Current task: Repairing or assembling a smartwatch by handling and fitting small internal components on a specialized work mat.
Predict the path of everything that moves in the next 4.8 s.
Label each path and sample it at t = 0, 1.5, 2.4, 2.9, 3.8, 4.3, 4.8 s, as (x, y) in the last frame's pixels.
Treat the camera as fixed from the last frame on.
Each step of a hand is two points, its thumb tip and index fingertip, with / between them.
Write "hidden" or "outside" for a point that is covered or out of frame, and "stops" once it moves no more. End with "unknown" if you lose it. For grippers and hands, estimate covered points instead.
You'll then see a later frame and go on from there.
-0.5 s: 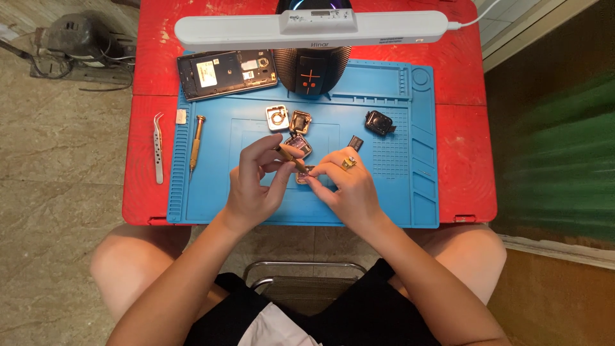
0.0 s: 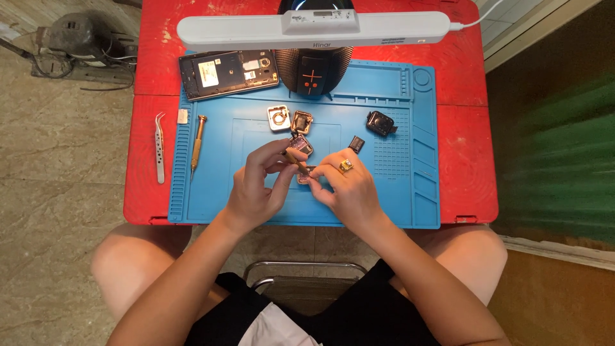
left hand: (295, 166)/(288, 140) (304, 168)/(297, 148) (304, 165)/(306, 150) (309, 169)/(323, 161) (317, 170)/(331, 160) (318, 171)/(331, 160) (321, 173)/(331, 159)
right hand: (314, 174)/(315, 178) (315, 190)/(319, 173) (313, 183)/(313, 175) stops

